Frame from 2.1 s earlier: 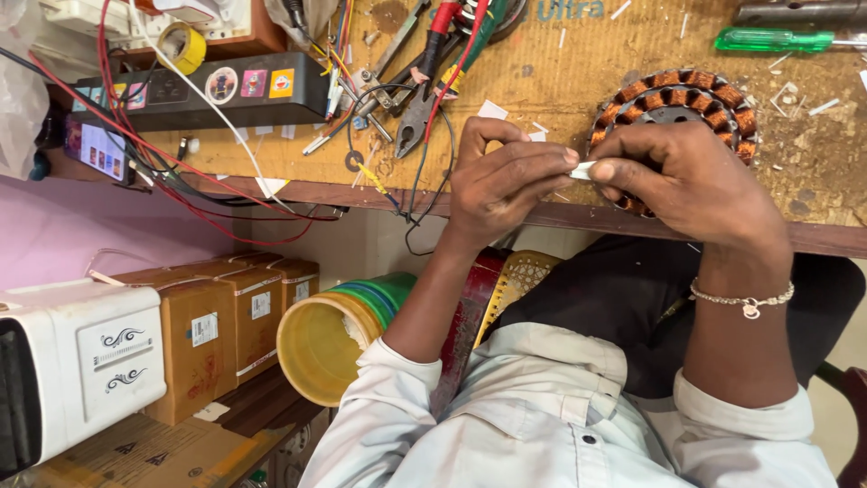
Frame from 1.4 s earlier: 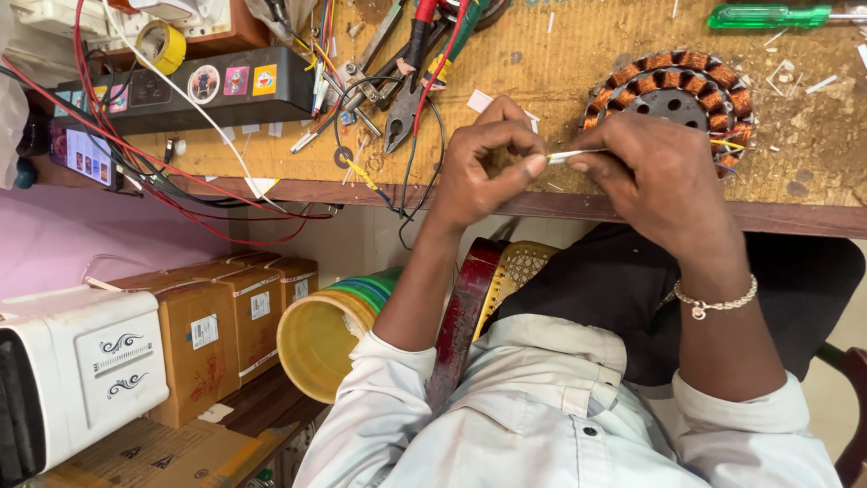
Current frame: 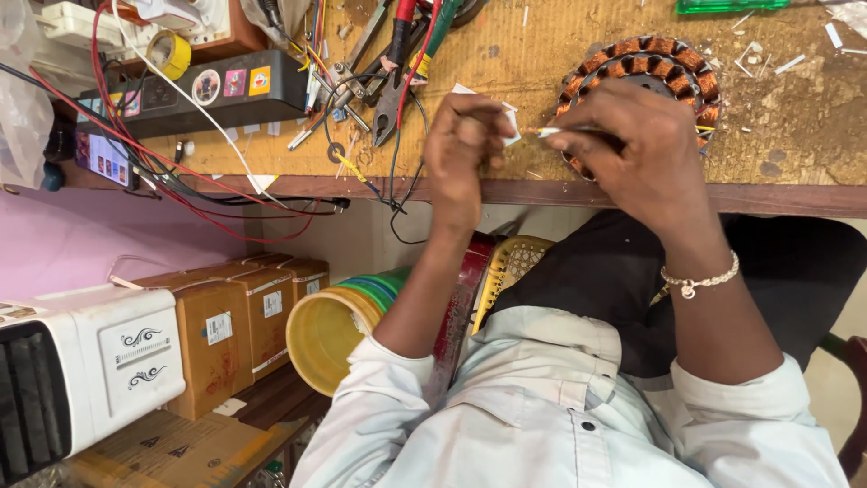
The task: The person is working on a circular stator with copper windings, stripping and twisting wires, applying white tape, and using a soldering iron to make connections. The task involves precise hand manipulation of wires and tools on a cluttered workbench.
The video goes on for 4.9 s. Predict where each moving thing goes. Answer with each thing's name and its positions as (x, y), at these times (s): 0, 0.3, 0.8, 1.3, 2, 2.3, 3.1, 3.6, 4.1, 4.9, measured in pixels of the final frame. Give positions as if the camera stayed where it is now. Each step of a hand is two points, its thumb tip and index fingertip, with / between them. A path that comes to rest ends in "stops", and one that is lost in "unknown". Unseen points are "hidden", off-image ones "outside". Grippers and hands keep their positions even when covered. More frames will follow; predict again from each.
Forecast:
bunch of coloured lead wires with white sleeves: (551, 133) (559, 144) (558, 138) (554, 144) (538, 145) (543, 132) (549, 148) (545, 150) (544, 137) (541, 129)
left hand: (475, 120)/(487, 103) (542, 157)/(537, 133) (430, 111)/(428, 97) (529, 149)/(530, 140) (521, 122)/(499, 153) (512, 131)/(512, 148) (529, 142)/(510, 157) (520, 140)/(519, 157) (517, 142)/(506, 142) (525, 123)/(514, 145)
right hand: (552, 133)/(572, 125) (554, 151)/(562, 136) (550, 148)/(565, 135) (551, 154)/(564, 138) (545, 150)/(557, 129) (546, 143)/(559, 121) (545, 150)/(554, 132) (536, 161)/(548, 135) (536, 148)/(542, 128) (545, 135)/(554, 121)

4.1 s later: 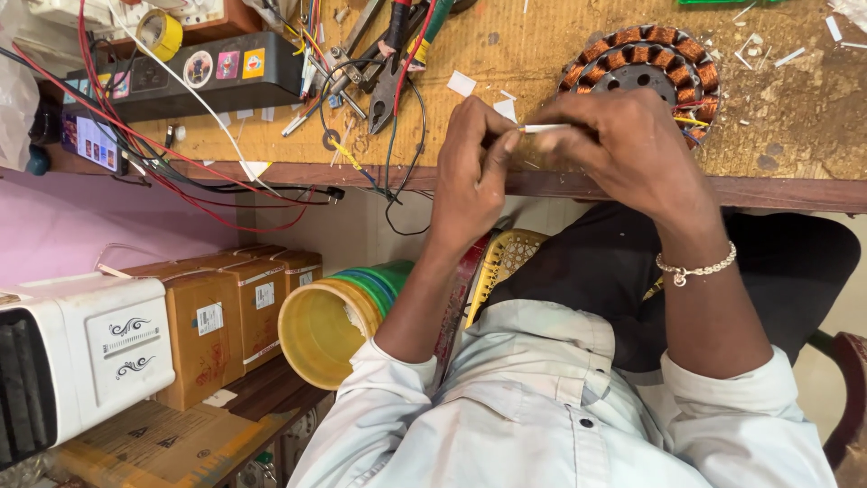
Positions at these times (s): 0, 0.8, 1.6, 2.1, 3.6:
circular stator with copper windings: (638, 88) (638, 88) (638, 88) (638, 88) (624, 123)
bunch of coloured lead wires with white sleeves: (542, 129) (539, 120) (546, 129) (546, 128) (529, 157)
left hand: (515, 134)/(504, 134) (523, 114)/(512, 137) (515, 129)/(508, 137) (514, 137)/(504, 144) (517, 225)/(511, 178)
right hand: (533, 140)/(540, 120) (542, 127)/(552, 113) (536, 142)/(546, 119) (533, 146)/(538, 114) (586, 100)/(561, 96)

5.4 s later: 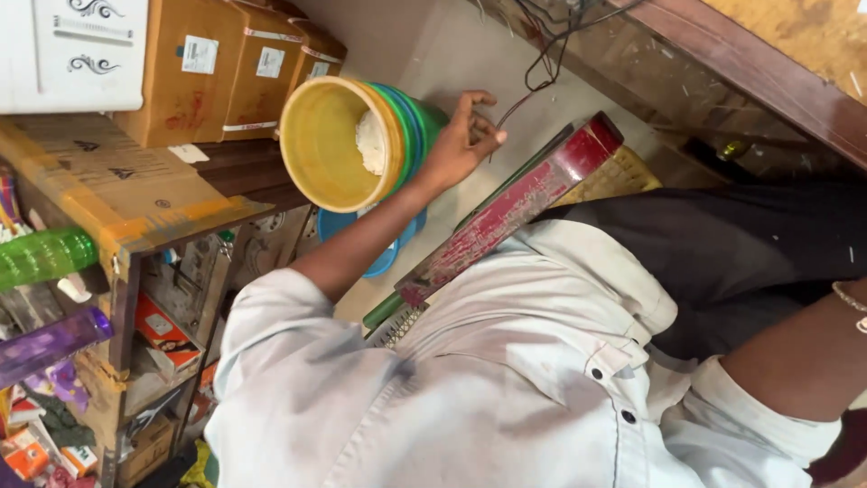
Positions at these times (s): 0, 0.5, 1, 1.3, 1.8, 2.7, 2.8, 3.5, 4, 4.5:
bunch of coloured lead wires with white sleeves: outside outside outside outside outside outside outside outside (861, 57) outside
thin black wire with bare copper end: (539, 68) (508, 55) (616, 245) (646, 188) (594, 97) (721, 162) (731, 158) (752, 167) (746, 174) (770, 171)
left hand: (506, 134)/(495, 103) (514, 90)/(533, 108) (550, 159)/(562, 188) (603, 206)/(634, 175) (647, 205)/(659, 193) (797, 32)/outside (795, 40)/outside (787, 29)/outside (773, 53)/(790, 19) (811, 73)/(843, 38)

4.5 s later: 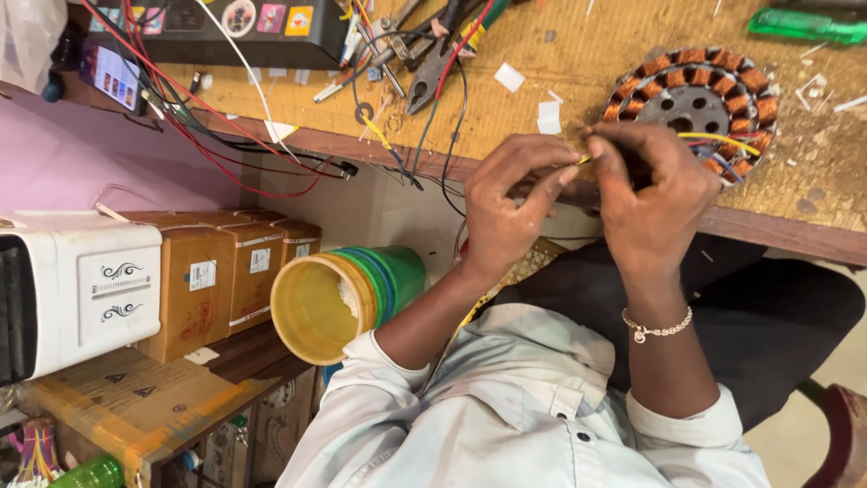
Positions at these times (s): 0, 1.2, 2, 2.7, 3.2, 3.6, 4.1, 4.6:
bunch of coloured lead wires with white sleeves: (588, 157) (568, 166) (574, 166) (585, 180) (582, 176) (604, 170) stops
thin black wire with bare copper end: (576, 239) (573, 185) (573, 269) (634, 263) (529, 240) stops
left hand: (567, 176)/(567, 156) (539, 152)/(531, 163) (555, 167)/(546, 163) (550, 185)/(552, 180) (515, 177)/(515, 169) (320, 177)/(327, 178) (395, 112)/(392, 113) outside
right hand: (599, 146)/(607, 140) (580, 177)/(584, 162) (577, 174)/(586, 159) (582, 186)/(590, 172) (571, 199)/(586, 168) (662, 267)/(654, 248) (654, 266)/(647, 266) (673, 275)/(663, 272)

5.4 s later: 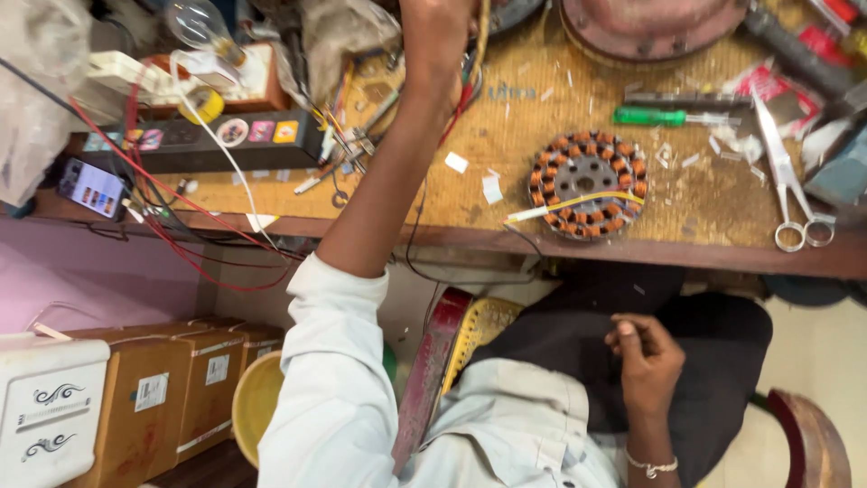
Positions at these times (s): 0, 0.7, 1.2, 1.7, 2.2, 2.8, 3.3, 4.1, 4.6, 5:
circular stator with copper windings: (588, 184) (593, 174) (582, 168) (581, 174) (583, 174) (580, 179) stops
yellow-handled soldering tool with red cable: (484, 20) (797, 270) (736, 177) (691, 175) (733, 178) (688, 199) (685, 191) (679, 196) stops
left hand: outside (621, 206)/(609, 187) (647, 179)/(639, 168) (646, 191)/(644, 167) (637, 176)/(629, 175) (635, 180)/(625, 172) (639, 181)/(625, 174) (633, 185)/(620, 174) stops
right hand: (622, 314)/(616, 310) (837, 274)/(789, 284) (694, 159)/(702, 155) (658, 169)/(665, 176) (719, 160)/(712, 156) (694, 191)/(694, 186) (686, 184)/(686, 182) (679, 191)/(682, 191) stops

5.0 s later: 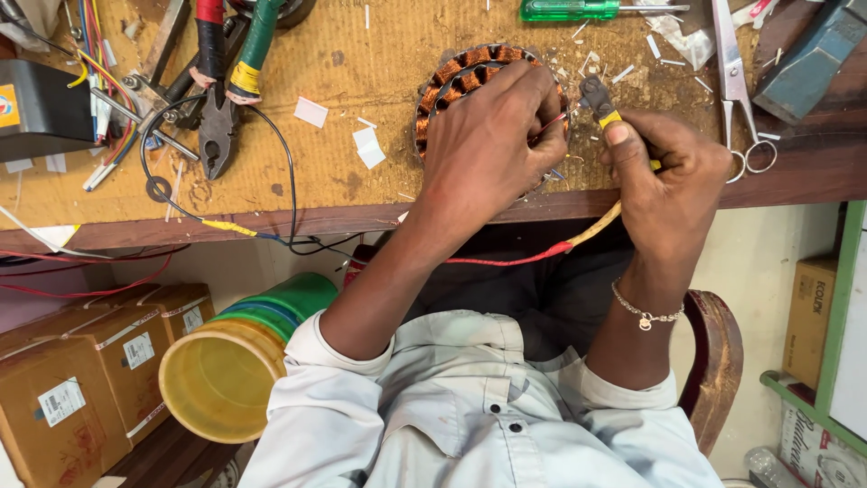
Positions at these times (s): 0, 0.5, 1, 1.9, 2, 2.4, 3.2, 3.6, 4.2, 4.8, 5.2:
circular stator with copper windings: (490, 114) (491, 113) (492, 116) (491, 115) (491, 115) (490, 117) (491, 118) (490, 118) (492, 118) (518, 106) (524, 101)
yellow-handled soldering tool with red cable: (610, 121) (610, 120) (610, 119) (610, 117) (608, 117) (608, 116) (607, 117) (605, 115) (647, 94) (665, 80) (670, 72)
left hand: (553, 128)/(538, 117) (557, 129)/(540, 117) (556, 130)/(536, 126) (557, 129)/(535, 121) (557, 129)/(534, 125) (558, 128)/(538, 122) (560, 127)/(534, 122) (559, 128)/(533, 122) (544, 124)/(533, 75) (558, 151)/(560, 130) (555, 158)/(563, 135)
right hand: (615, 123)/(615, 121) (615, 126)/(614, 118) (616, 122)/(615, 117) (615, 121)/(612, 119) (614, 121)/(611, 118) (613, 122)/(610, 120) (612, 119)/(610, 117) (610, 122)/(610, 118) (641, 97)/(642, 87) (671, 88)/(665, 68) (674, 85)/(669, 71)

